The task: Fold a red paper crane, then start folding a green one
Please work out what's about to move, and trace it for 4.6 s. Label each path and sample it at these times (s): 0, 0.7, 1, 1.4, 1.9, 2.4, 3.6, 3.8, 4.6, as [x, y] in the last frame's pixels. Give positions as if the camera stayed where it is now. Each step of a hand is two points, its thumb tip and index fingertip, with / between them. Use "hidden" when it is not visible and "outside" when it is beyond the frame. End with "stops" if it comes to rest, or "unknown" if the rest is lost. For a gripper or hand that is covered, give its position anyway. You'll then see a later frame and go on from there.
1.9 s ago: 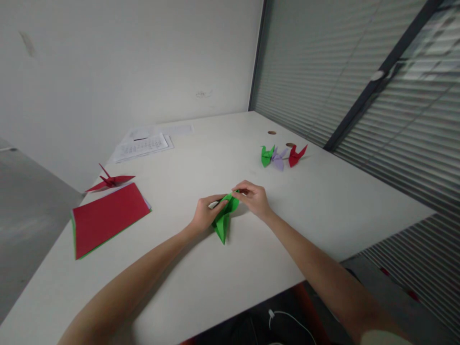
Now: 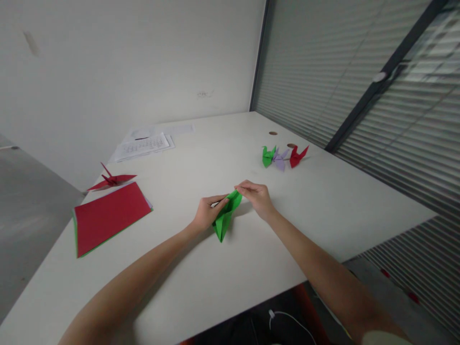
partly folded green paper: [226, 213] [235, 210] [236, 212] [227, 198] [225, 202] [227, 213] [229, 209] [225, 209] [223, 211]
left hand: [229, 199]/[232, 196] [232, 210]/[234, 196] [230, 206]/[233, 194] [220, 197]/[223, 184] [223, 199]/[226, 186] [219, 207]/[228, 199] [225, 202]/[223, 206] [225, 201]/[219, 203] [213, 188]/[213, 191]
right hand: [236, 188]/[234, 190] [241, 186]/[239, 188] [238, 190]/[234, 190] [240, 193]/[232, 182] [236, 202]/[229, 187] [232, 212]/[225, 202] [234, 208]/[225, 193] [232, 207]/[223, 190] [230, 208]/[218, 193]

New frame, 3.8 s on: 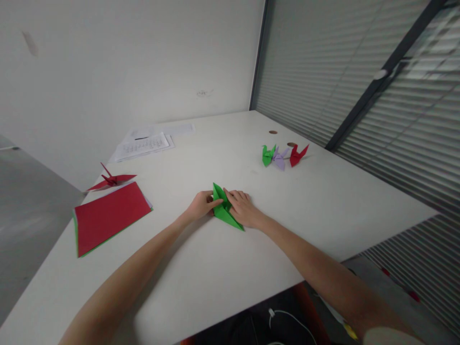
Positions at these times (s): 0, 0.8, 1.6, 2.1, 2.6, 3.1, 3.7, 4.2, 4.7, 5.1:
partly folded green paper: [225, 208] [223, 210] [222, 211] [222, 211] [222, 211] [224, 220] [227, 228] [227, 229] [228, 231] [228, 233]
left hand: [225, 200]/[219, 203] [213, 188]/[213, 190] [209, 189]/[208, 189] [208, 186]/[206, 189] [210, 186]/[207, 191] [222, 195]/[221, 194] [227, 197]/[226, 196] [228, 198]/[226, 198] stops
right hand: [232, 207]/[222, 190] [230, 207]/[218, 192] [229, 209]/[216, 196] [228, 209]/[215, 197] [229, 210]/[216, 197] [227, 196]/[227, 196] [224, 202]/[227, 199] [224, 204]/[227, 200] [226, 197]/[226, 201] [226, 197]/[227, 199]

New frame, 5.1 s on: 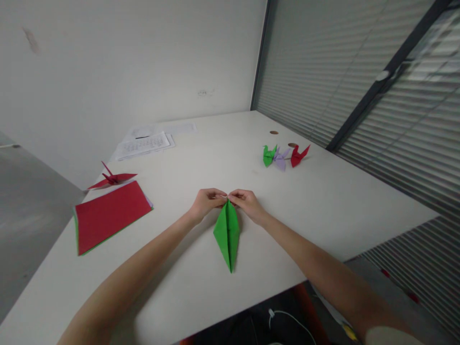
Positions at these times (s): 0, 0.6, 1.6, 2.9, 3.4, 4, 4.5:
left hand: [230, 200]/[226, 197] [231, 197]/[231, 205] stops

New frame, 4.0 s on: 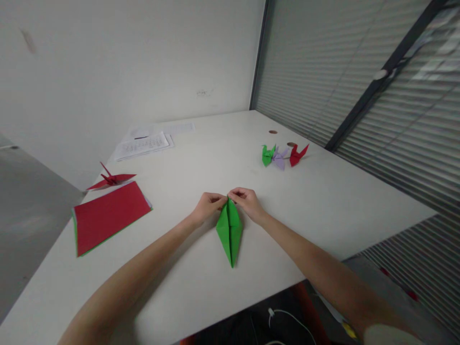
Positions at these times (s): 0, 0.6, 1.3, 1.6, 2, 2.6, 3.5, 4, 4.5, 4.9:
partly folded green paper: [230, 229] [233, 231] [232, 230] [232, 229] [233, 230] [236, 229] [230, 216] [236, 212] [233, 211] [233, 204]
left hand: [231, 198]/[232, 204] [231, 199]/[232, 205] [232, 200]/[232, 204] [231, 199]/[231, 203] [232, 200]/[232, 204] [232, 200]/[233, 204] [219, 194]/[217, 187] [230, 212]/[228, 202] [227, 216]/[229, 195] [232, 213]/[235, 206]
right hand: [227, 194]/[228, 197] [227, 196]/[228, 197] [227, 196]/[228, 198] [227, 196]/[227, 198] [227, 197]/[227, 199] [227, 195]/[228, 197] [224, 200]/[225, 199] [230, 204]/[228, 198] [234, 204]/[228, 197] [236, 199]/[231, 191]

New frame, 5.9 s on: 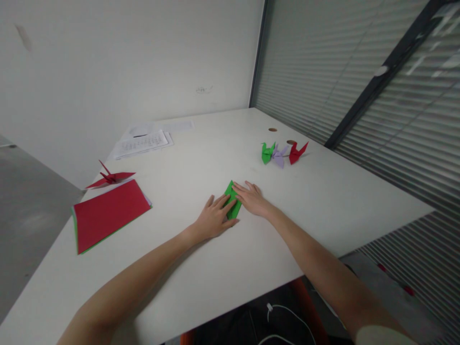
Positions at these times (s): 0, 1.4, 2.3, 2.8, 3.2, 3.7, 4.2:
left hand: [238, 221]/[237, 201] [237, 221]/[241, 204] [265, 280]/[259, 244] [249, 235]/[241, 213] [250, 238]/[241, 213] [248, 238]/[240, 212] [246, 239]/[240, 209]
right hand: [236, 195]/[231, 188] [218, 177]/[220, 170] [223, 186]/[223, 175] [223, 184]/[224, 173] [221, 186]/[223, 172] [220, 175]/[224, 163] [204, 182]/[209, 169]

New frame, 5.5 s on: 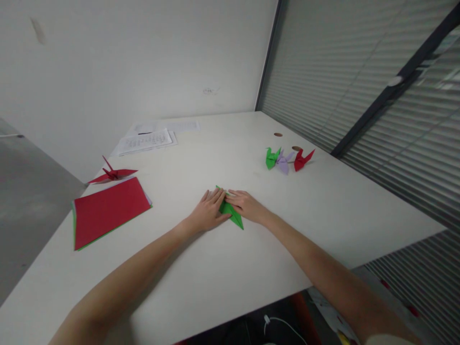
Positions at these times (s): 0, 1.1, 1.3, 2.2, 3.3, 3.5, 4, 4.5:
partly folded green paper: [230, 209] [218, 198] [218, 198] [219, 197] [225, 199] [235, 195] [240, 194] [239, 193]
left hand: [230, 213]/[228, 193] [236, 222]/[232, 202] [236, 222]/[233, 202] [235, 223]/[232, 202] [235, 228]/[237, 207] [234, 223]/[233, 205] [233, 220]/[232, 202] [230, 217]/[231, 204]
right hand: [230, 205]/[221, 201] [244, 201]/[233, 195] [251, 195]/[242, 190] [235, 199]/[233, 192] [235, 201]/[229, 198] [243, 197]/[237, 195] [246, 195]/[242, 192] [243, 199]/[243, 190]

